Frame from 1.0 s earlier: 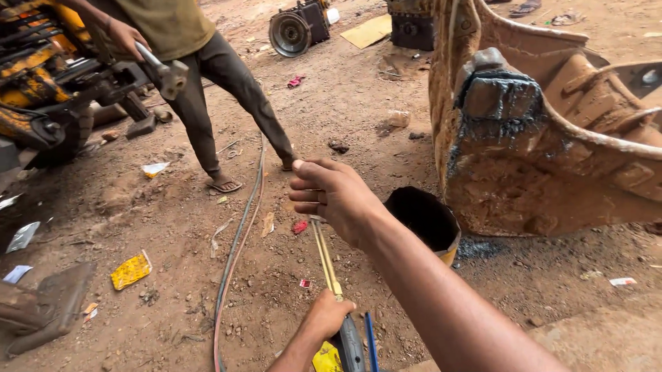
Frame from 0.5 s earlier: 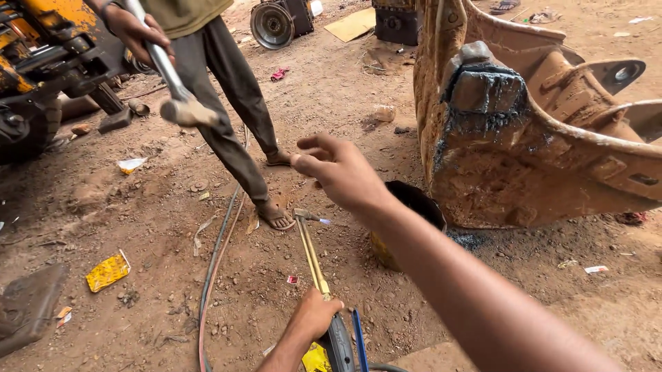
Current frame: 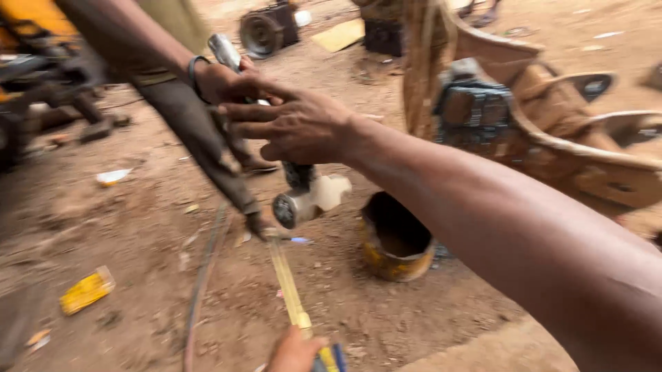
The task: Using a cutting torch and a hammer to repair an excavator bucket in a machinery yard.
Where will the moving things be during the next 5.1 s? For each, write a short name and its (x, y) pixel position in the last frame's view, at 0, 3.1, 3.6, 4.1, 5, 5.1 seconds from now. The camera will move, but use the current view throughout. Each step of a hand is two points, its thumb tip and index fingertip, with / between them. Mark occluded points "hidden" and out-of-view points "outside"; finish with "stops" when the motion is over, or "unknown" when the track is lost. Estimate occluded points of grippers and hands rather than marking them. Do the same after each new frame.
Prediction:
brass cutting torch: (300, 320) hidden (222, 303) (207, 306) (206, 315) (206, 339)
steel-handled sledge hammer: (281, 155) outside (596, 119) outside outside outside
right hand: (293, 152)/(275, 158) outside (590, 137)/(585, 164) outside outside outside

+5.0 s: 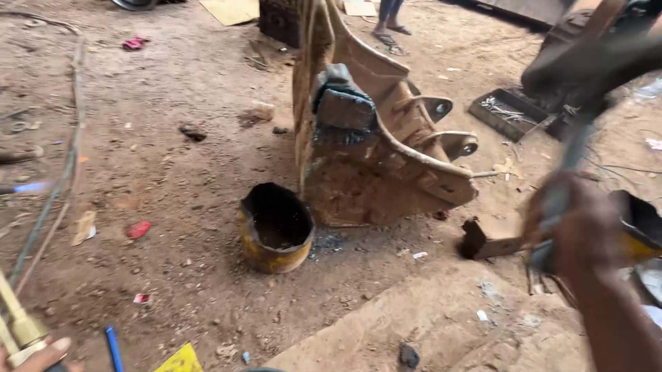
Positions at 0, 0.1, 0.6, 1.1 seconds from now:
brass cutting torch: (19, 320) (17, 352) (26, 303) (88, 229)
steel-handled sledge hammer: (581, 129) (556, 129) (445, 129) (448, 269)
left hand: (68, 339)/(47, 336) (65, 340)/(42, 337) (66, 339)/(48, 331) (125, 242)/(121, 252)
right hand: (501, 179)/(489, 194) (493, 157)/(483, 166) (436, 159)/(429, 175) (451, 304)/(452, 319)

